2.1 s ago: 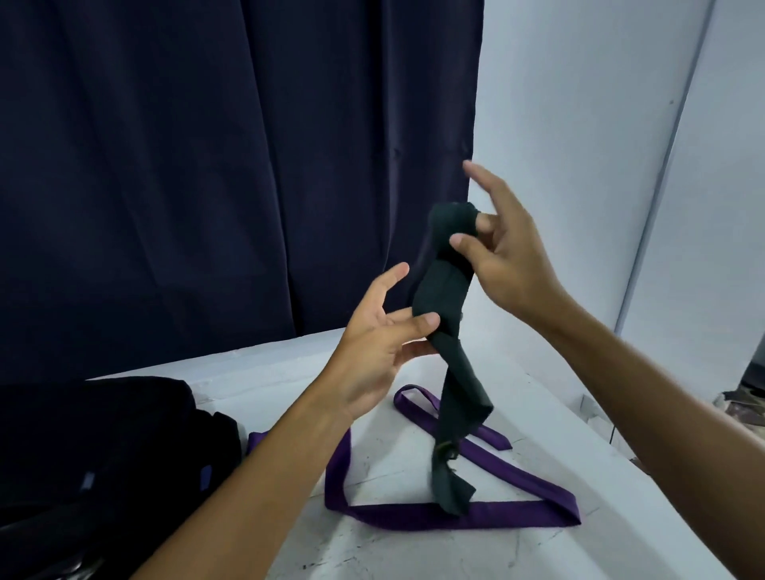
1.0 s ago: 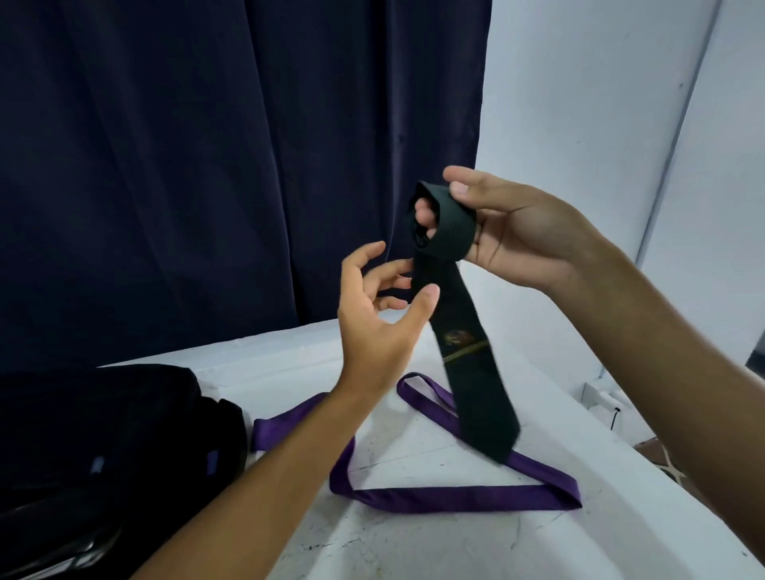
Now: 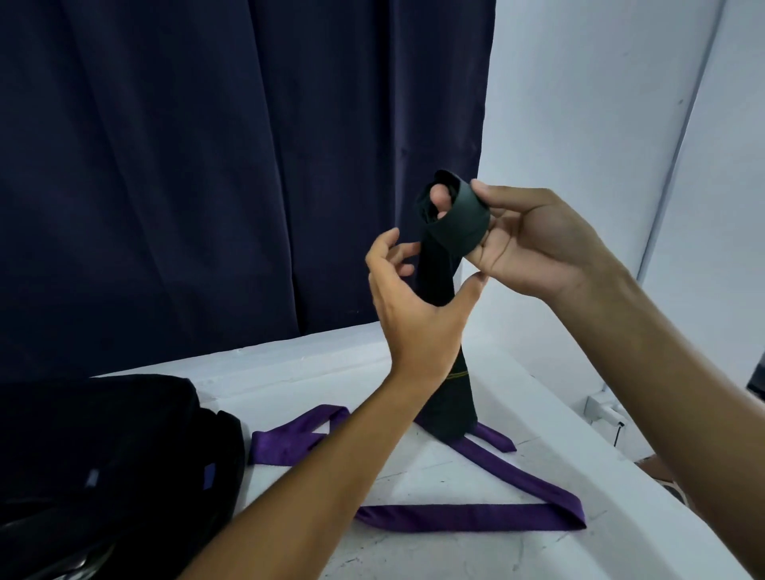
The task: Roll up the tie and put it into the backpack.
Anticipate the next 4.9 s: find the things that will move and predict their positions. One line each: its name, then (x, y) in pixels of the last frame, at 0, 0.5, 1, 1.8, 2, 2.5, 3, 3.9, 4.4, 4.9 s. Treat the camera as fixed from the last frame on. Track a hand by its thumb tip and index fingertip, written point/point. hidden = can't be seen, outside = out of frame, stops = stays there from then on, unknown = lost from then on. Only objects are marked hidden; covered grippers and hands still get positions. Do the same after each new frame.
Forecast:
dark green tie: (440, 263) (421, 298) (449, 309) (430, 364) (420, 353) (456, 343) (455, 332) (432, 417) (407, 430) (399, 433)
left hand: (486, 274)/(406, 230) (417, 268)/(387, 245) (433, 333)/(411, 288) (389, 335)/(393, 347) (377, 318)/(375, 307) (442, 359)/(397, 293) (457, 389)/(407, 320) (420, 376)/(415, 360) (439, 449)/(388, 386) (428, 454)/(385, 389)
right hand: (466, 188)/(437, 184) (484, 213)/(473, 190) (451, 239)/(470, 184) (447, 375)/(406, 309) (438, 324)/(434, 286) (449, 287)/(447, 278) (459, 294)/(480, 236) (434, 405)/(448, 341) (445, 373)/(414, 416) (439, 374)/(401, 398)

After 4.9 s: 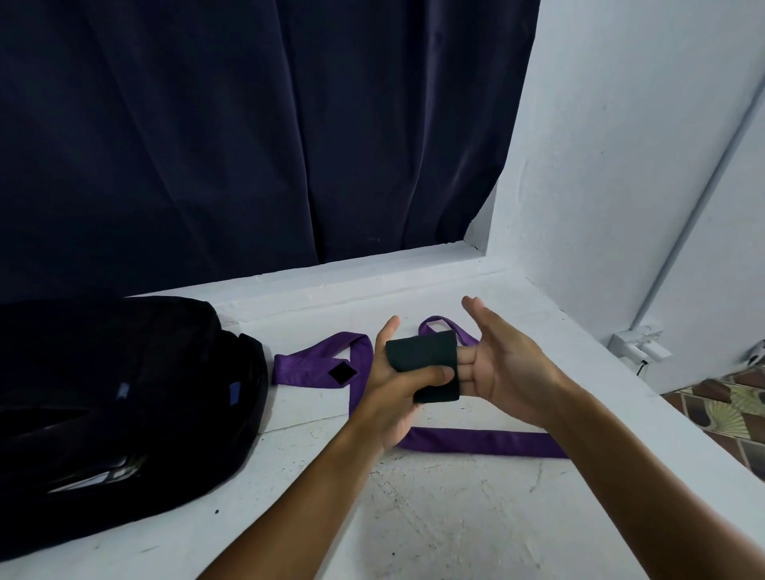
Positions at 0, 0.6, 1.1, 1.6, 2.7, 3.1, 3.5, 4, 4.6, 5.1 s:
dark green tie: (423, 361) (413, 362) (404, 355) (399, 352) (402, 369) (398, 374) (393, 377) (390, 363) (377, 352) (221, 370)
left hand: (454, 382)/(409, 316) (443, 374)/(403, 320) (437, 367)/(400, 316) (430, 365)/(403, 314) (431, 375)/(423, 339) (425, 383)/(422, 349) (413, 379)/(421, 353) (413, 357)/(421, 340) (400, 343)/(388, 328) (214, 356)/(201, 337)
right hand: (471, 301)/(427, 325) (446, 304)/(428, 355) (449, 301)/(446, 287) (439, 298)/(431, 296) (442, 302)/(435, 288) (432, 313)/(433, 292) (437, 362)/(428, 296) (418, 340)/(421, 305) (411, 334)/(411, 323) (229, 381)/(222, 371)

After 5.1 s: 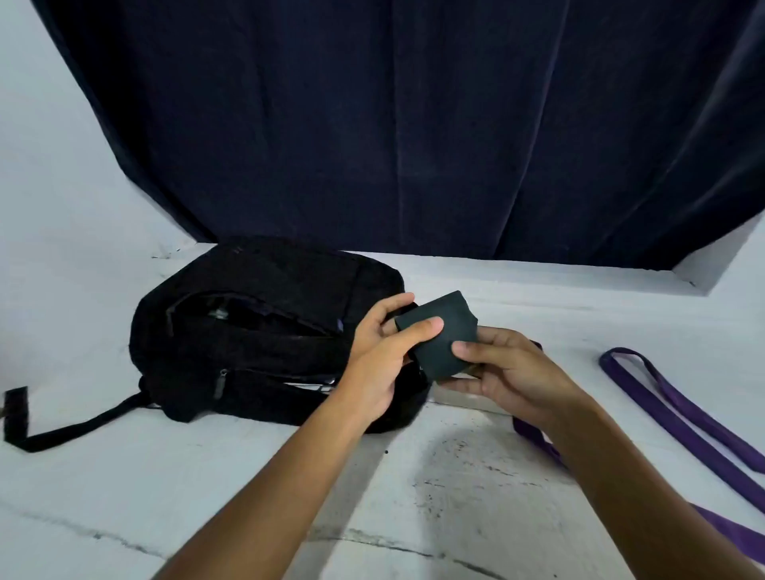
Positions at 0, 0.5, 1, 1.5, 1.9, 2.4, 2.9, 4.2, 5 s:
dark green tie: (439, 336) (265, 347) (217, 324) (237, 277) (238, 288) (203, 288) hidden hidden hidden
purple tie: (681, 437) (681, 437) (681, 437) (681, 437) (681, 437) (681, 437) (681, 437) outside outside
black backpack: (269, 335) (248, 333) (274, 365) (291, 342) (304, 346) (317, 355) (315, 333) stops
left hand: (442, 322)/(422, 302) (223, 295)/(217, 273) (260, 254)/(262, 232) (253, 204)/(248, 197) (253, 209)/(252, 197) (254, 236)/(265, 217) (402, 301)/(411, 281) (642, 316)/(675, 341) (700, 374)/(691, 379)
right hand: (454, 349)/(433, 337) (270, 353)/(262, 345) (221, 320)/(232, 322) (226, 271)/(252, 261) (244, 294)/(261, 280) (218, 313)/(227, 300) (446, 341)/(438, 331) (674, 355)/(666, 363) (753, 307)/(751, 269)

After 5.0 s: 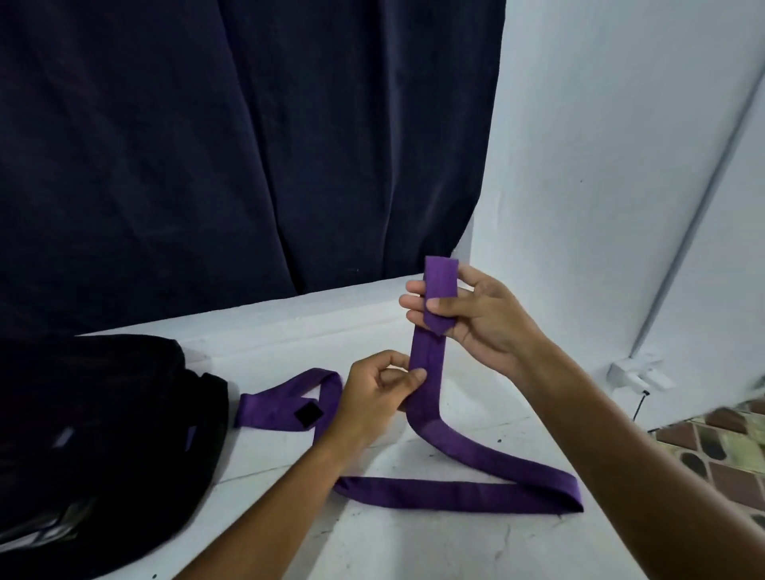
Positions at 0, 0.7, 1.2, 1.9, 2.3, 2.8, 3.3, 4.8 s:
purple tie: (478, 458) (465, 469) (436, 473) (423, 440) (391, 430) (424, 378) (398, 375) (363, 401)
left hand: (421, 370)/(417, 377) (413, 363)/(410, 342) (413, 382)/(408, 357) (388, 339)/(385, 277) (363, 296)/(378, 288) (435, 278)/(408, 250) (425, 302)/(408, 268) (387, 317)/(378, 299)
right hand: (425, 307)/(419, 275) (449, 319)/(444, 315) (466, 286)/(454, 268) (447, 305)/(412, 301) (452, 250)/(437, 198) (427, 216)/(421, 161) (462, 250)/(473, 169) (435, 289)/(417, 244)

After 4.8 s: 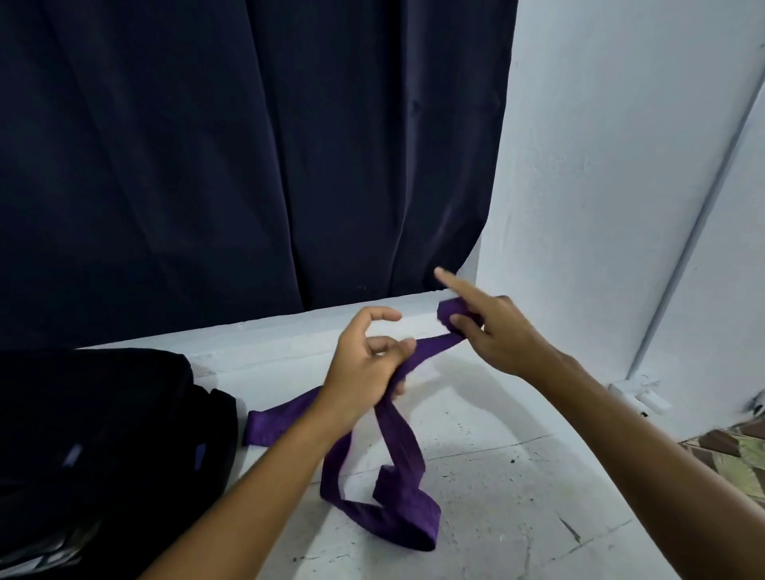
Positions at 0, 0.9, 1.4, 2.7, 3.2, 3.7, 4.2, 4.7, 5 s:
purple tie: (394, 425) (445, 382) (443, 380) (471, 265) (492, 321) (474, 296) (527, 270) (457, 350) (462, 383)
left hand: (411, 340)/(402, 322) (473, 317)/(423, 275) (455, 340)/(435, 311) (475, 297)/(434, 253) (427, 432)/(431, 405) (269, 284)/(260, 331) (531, 299)/(495, 270) (474, 322)/(464, 313) (442, 315)/(443, 344)
right hand: (454, 312)/(437, 269) (460, 234)/(458, 194) (482, 272)/(488, 197) (485, 223)/(492, 181) (577, 231)/(613, 186) (652, 249)/(697, 208) (548, 222)/(562, 181) (499, 311)/(491, 266) (476, 420)/(435, 312)

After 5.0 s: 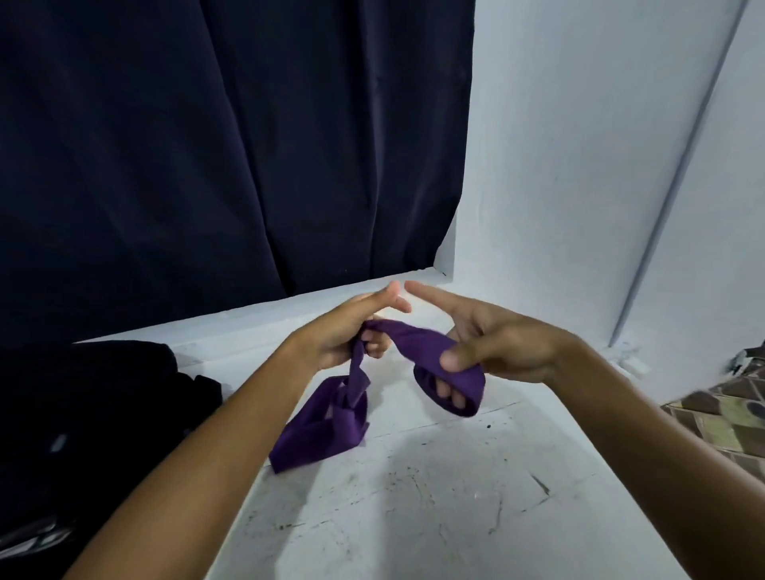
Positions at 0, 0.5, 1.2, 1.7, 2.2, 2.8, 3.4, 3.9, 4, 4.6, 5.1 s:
purple tie: (424, 349) (431, 297) (446, 231) (341, 245) (282, 361) (306, 384) (315, 276) (322, 296) (334, 307) (321, 331) (283, 436)
left hand: (404, 285)/(411, 315) (414, 328)/(408, 313) (288, 285)/(260, 255) (337, 294)/(308, 269) (266, 426)/(254, 391) (208, 488)/(224, 426) (290, 329)/(230, 274) (350, 321)/(314, 279) (318, 318)/(287, 287) (303, 411)/(263, 344) (208, 380)/(235, 408)
right hand: (431, 379)/(399, 283) (436, 258)/(446, 219) (456, 169)/(446, 149) (319, 180)/(339, 152) (278, 337)/(268, 237) (261, 476)/(275, 325) (331, 176)/(299, 191) (241, 258)/(325, 170) (250, 283)/(340, 174) (323, 287)/(349, 173) (257, 508)/(249, 336)

